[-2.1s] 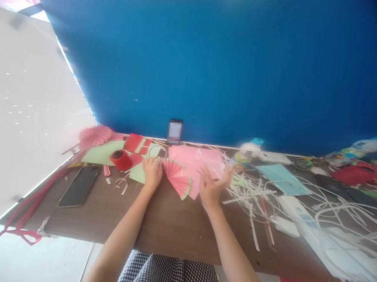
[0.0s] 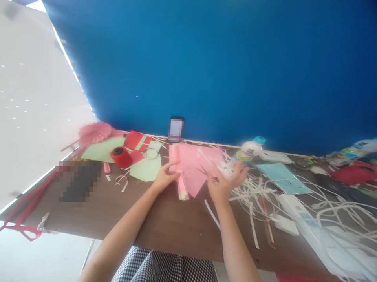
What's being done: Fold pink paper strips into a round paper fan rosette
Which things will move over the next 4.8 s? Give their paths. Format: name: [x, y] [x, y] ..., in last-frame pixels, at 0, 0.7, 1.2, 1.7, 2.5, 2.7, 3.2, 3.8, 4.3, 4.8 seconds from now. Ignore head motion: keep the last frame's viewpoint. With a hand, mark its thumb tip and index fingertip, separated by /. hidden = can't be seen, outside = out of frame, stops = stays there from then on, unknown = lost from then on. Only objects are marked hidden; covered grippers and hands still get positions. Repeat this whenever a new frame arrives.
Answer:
pink pleated paper fan with green edge: [179, 175] [178, 171] [178, 182] [178, 189] [173, 191] [173, 190] [174, 192] stops
left hand: [181, 173]/[179, 162] [179, 170]/[177, 160] [178, 168]/[178, 161] [181, 173]/[180, 164] [183, 178]/[177, 172] [183, 180]/[177, 172] [185, 180]/[178, 174] [182, 181]/[176, 173] stops
right hand: [210, 171]/[212, 164] [191, 172]/[191, 172] [182, 165]/[180, 164] [187, 171]/[181, 173] [186, 176]/[184, 172] [186, 177]/[183, 172] [186, 179]/[183, 174] [193, 171]/[193, 171] [197, 166]/[197, 166] [198, 165]/[199, 163]

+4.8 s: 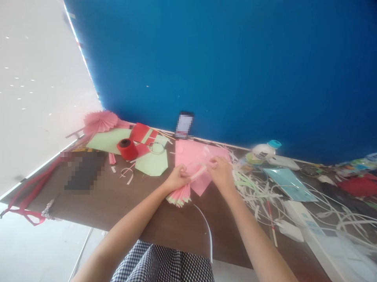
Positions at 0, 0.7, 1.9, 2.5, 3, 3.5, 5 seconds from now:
right hand: [207, 164]/[208, 162] [212, 161]/[210, 165] [196, 175]/[192, 175] [197, 175]/[194, 177] [199, 178]/[193, 179] [199, 180]/[195, 182] [244, 168]/[241, 170]

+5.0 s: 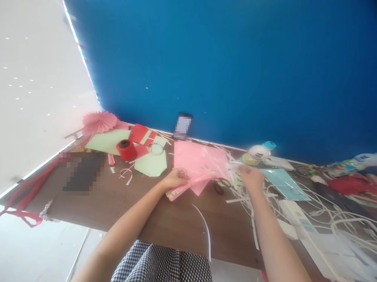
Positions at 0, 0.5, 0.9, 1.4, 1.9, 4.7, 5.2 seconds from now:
pink pleated paper fan with green edge: [186, 185] [187, 184] [188, 177] [193, 183] [195, 184] [201, 184] [201, 184]
left hand: [187, 184]/[185, 177] [188, 182]/[185, 176] [188, 175]/[183, 172] [194, 181]/[191, 174] [197, 189]/[200, 187] [192, 196]/[202, 181] [194, 194]/[202, 183]
right hand: [242, 169]/[239, 170] [217, 175]/[214, 169] [209, 178]/[227, 165] [200, 171]/[204, 167] [202, 173]/[205, 169] unknown

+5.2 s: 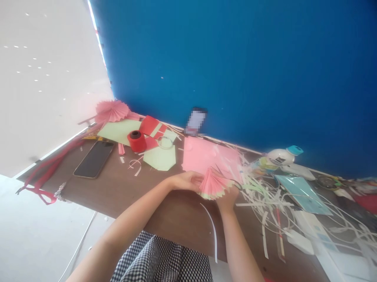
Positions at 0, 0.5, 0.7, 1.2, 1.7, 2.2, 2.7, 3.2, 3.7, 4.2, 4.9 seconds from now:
pink pleated paper fan with green edge: [213, 184] [208, 189] [202, 185] [210, 181] [209, 179] [206, 171] [208, 176] [214, 164] [215, 159] [214, 160] [219, 163]
left hand: [204, 194]/[213, 183] [208, 179]/[209, 183] [203, 182]/[206, 183] [201, 188]/[207, 181] [201, 182]/[205, 174] [202, 177]/[202, 164] [204, 178]/[203, 168] [196, 164]/[195, 161] [193, 161]/[192, 161] [199, 169]/[198, 164] [206, 176]/[203, 167]

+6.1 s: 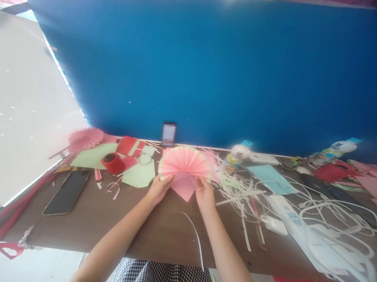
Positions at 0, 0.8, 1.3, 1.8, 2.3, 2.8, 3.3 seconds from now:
pink pleated paper fan with green edge: [185, 162] [188, 169] [178, 185] [144, 166] [140, 160] [135, 156] [135, 158]
left hand: [173, 176]/[172, 173] [181, 195]/[183, 178] [172, 178]/[172, 171] [145, 157]/[140, 151] [147, 170]/[151, 167] [141, 162]/[145, 159] [155, 178]/[162, 175]
right hand: [200, 176]/[203, 175] [194, 177]/[197, 175] [186, 182]/[188, 179] [189, 177]/[189, 179] [188, 179]/[187, 181] [187, 180]/[185, 184] [189, 217]/[187, 216]

